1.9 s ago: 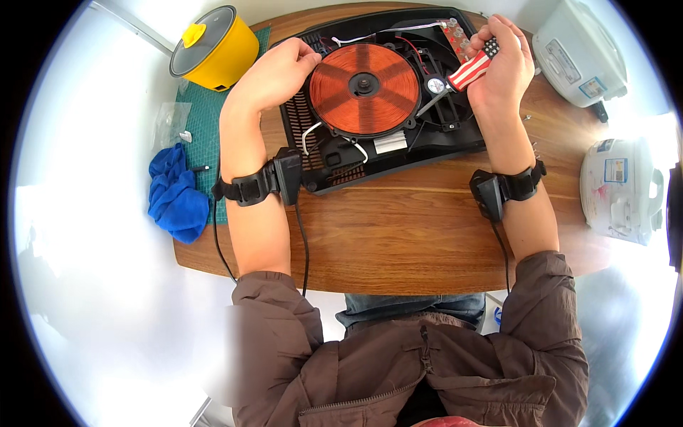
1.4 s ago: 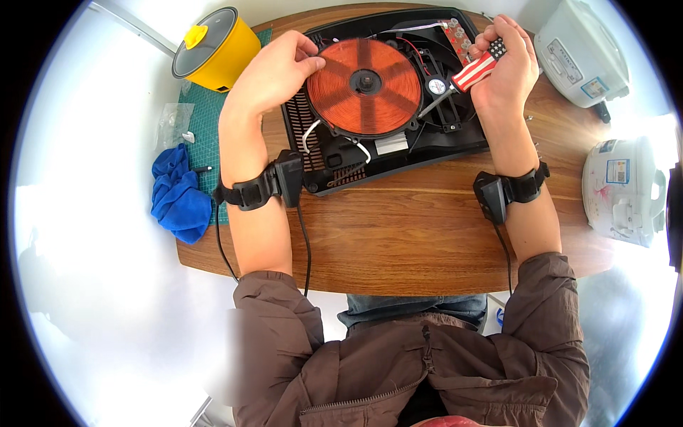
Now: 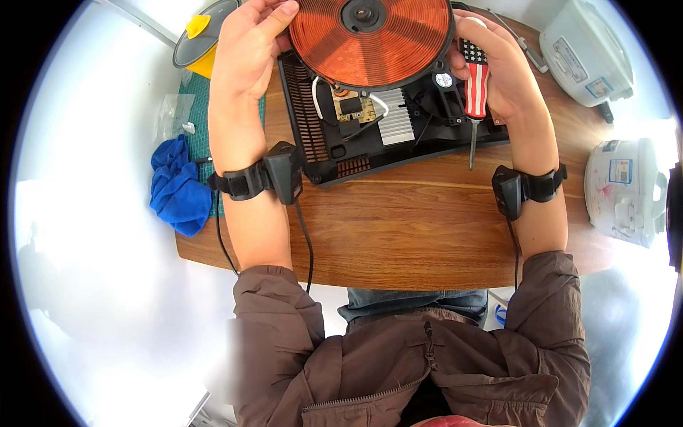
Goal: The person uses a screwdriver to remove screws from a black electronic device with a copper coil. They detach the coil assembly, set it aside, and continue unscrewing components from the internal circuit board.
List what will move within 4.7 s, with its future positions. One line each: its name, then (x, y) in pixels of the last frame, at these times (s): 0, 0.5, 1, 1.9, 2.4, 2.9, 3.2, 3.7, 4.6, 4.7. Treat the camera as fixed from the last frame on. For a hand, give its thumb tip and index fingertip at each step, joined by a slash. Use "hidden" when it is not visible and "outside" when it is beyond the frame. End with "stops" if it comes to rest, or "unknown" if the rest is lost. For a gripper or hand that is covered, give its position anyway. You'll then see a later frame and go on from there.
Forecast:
stars-and-stripes screwdriver: (476, 92) (471, 93) (447, 120) (487, 94) (500, 83) (475, 46) (372, 45) (340, 78) (339, 83) (333, 86)
copper coil assembly: (366, 23) (361, 23) (329, 66) (214, 109) (215, 107) (227, 97) (221, 103) (217, 111) stops
left hand: (291, 2)/outside (295, 3)/outside outside/(291, 2) (208, 1)/(221, 25) outside/(204, 17) (201, 1)/(214, 22) (204, 14)/(219, 34) (200, 20)/(217, 38) (222, 9)/(239, 28) (221, 9)/(237, 28)
right hand: (457, 21)/(433, 16) (445, 23)/(436, 18) (392, 64)/(389, 52) (503, 6)/outside (526, 5)/outside outside outside (343, 48)/(335, 18) (341, 54)/(330, 28) (339, 62)/(326, 36)

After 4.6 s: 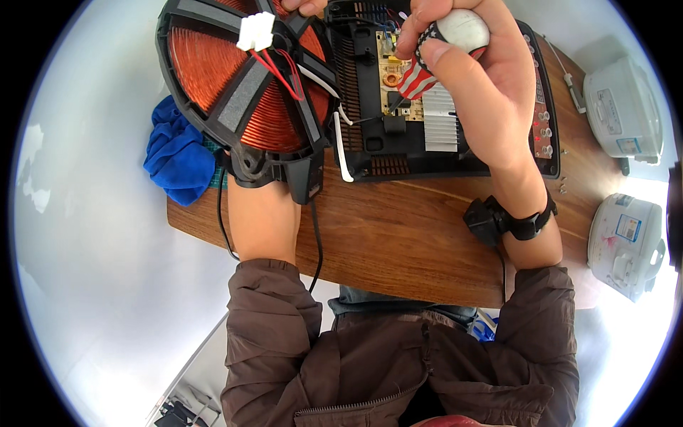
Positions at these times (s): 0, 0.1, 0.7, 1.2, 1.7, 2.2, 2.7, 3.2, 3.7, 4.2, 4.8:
stars-and-stripes screwdriver: (420, 77) (415, 78) (425, 73) (424, 74) (413, 81) (403, 68) (413, 64) (401, 66) (390, 84) (402, 77) (399, 87)
copper coil assembly: (254, 69) (253, 69) (253, 68) (256, 67) (258, 64) (270, 59) (265, 61) (274, 58) (273, 58) (279, 55) (278, 54)
right hand: (431, 46)/(429, 14) (429, 55)/(425, 21) (438, 40)/(439, 9) (436, 45)/(434, 15) (376, 62)/(386, 5) (388, 81)/(397, 6) (376, 83)/outside (375, 92)/(377, 11) (390, 88)/(359, 39) (382, 116)/(376, 46) (384, 113)/(358, 52)

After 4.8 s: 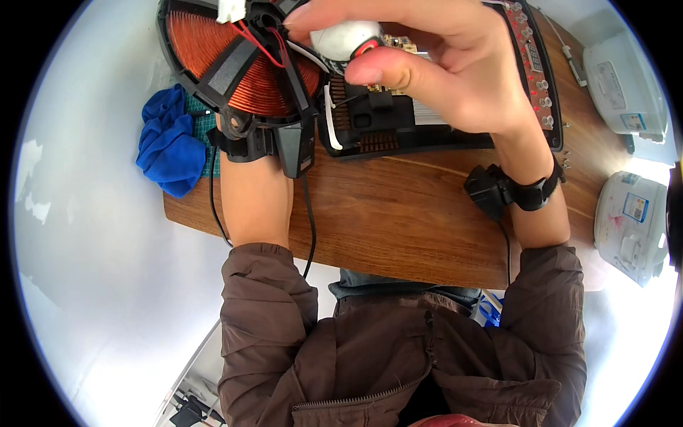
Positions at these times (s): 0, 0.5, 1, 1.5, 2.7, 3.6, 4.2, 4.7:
stars-and-stripes screwdriver: (361, 49) (372, 55) (364, 70) (398, 33) (371, 50) (318, 67) (345, 46) (370, 39)
copper coil assembly: (246, 37) (264, 54) hidden hidden (349, 37) (304, 59) (261, 41) (255, 31)
right hand: (350, 79)/(308, 17) outside outside/(383, 10) outside outside (286, 28)/outside (348, 16)/outside outside

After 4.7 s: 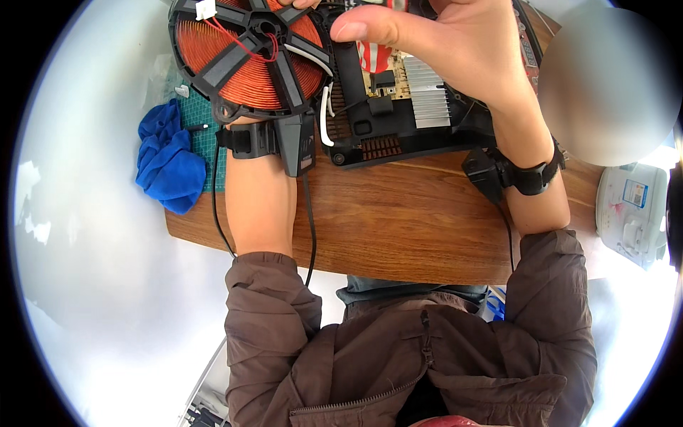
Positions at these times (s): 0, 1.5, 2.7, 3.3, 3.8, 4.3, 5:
stars-and-stripes screwdriver: (377, 49) (389, 45) (380, 57) (391, 41) (377, 46) (374, 59) (383, 28)
copper coil assembly: (254, 41) (297, 8) (313, 12) (318, 11) (317, 13) (320, 15) (329, 9)
right hand: (371, 4)/outside outside (359, 11)/outside outside (367, 7)/outside (356, 15)/outside outside

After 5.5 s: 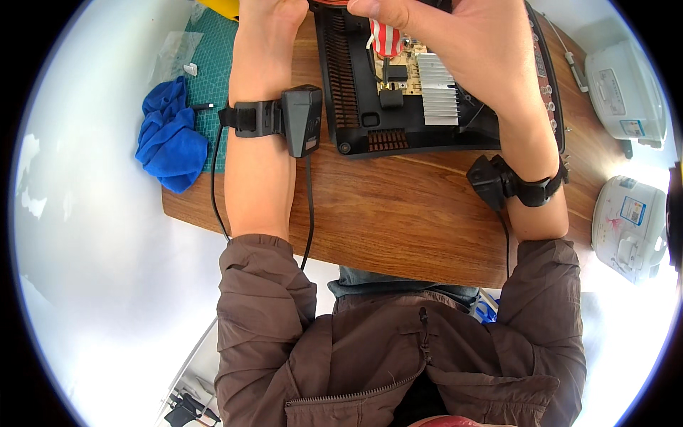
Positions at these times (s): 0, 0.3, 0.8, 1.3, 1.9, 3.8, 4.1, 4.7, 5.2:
stars-and-stripes screwdriver: (387, 34) (388, 28) (389, 34) (391, 42) (402, 25) (445, 48) (443, 45) (439, 28) (440, 30)
small terminal screw: hidden hidden hidden hidden hidden (424, 58) (423, 55) (401, 43) (396, 48)
right hand: outside outside outside outside outside (434, 53)/(424, 43) (431, 54)/(423, 43) (412, 38)/(415, 27) (405, 46)/(411, 36)

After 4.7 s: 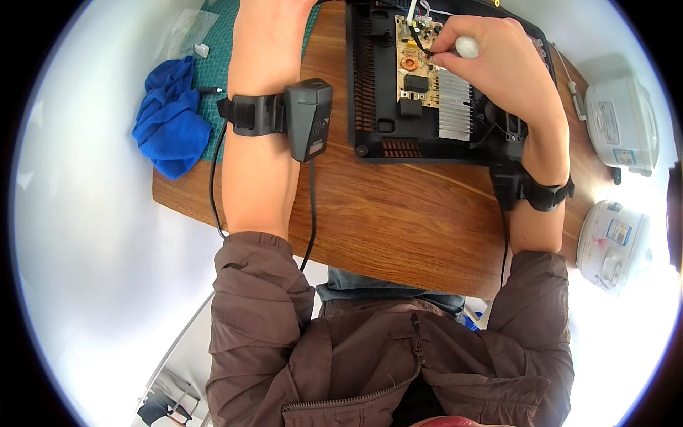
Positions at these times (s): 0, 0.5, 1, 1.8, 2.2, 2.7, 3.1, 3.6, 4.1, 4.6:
stars-and-stripes screwdriver: (467, 48) (471, 51) (453, 82) (567, 95) (565, 128) (532, 166) (516, 164) (510, 169) (492, 152) (542, 156)
copper coil assembly: hidden hidden hidden hidden outside (440, 1) (471, 28) (472, 32) (467, 27) (443, 11)
small terminal screw: (429, 57) (427, 60) (418, 99) (527, 62) (512, 109) (486, 169) (466, 167) (454, 160) (467, 144) (507, 141)
right hand: (441, 54)/(445, 44) (436, 61)/(442, 52) (426, 101)/(435, 91) (535, 67)/(533, 60) (529, 106)/(535, 104) (490, 179)/(494, 168) (469, 175)/(475, 166) (464, 160)/(463, 159) (478, 149)/(475, 143) (518, 144)/(521, 139)

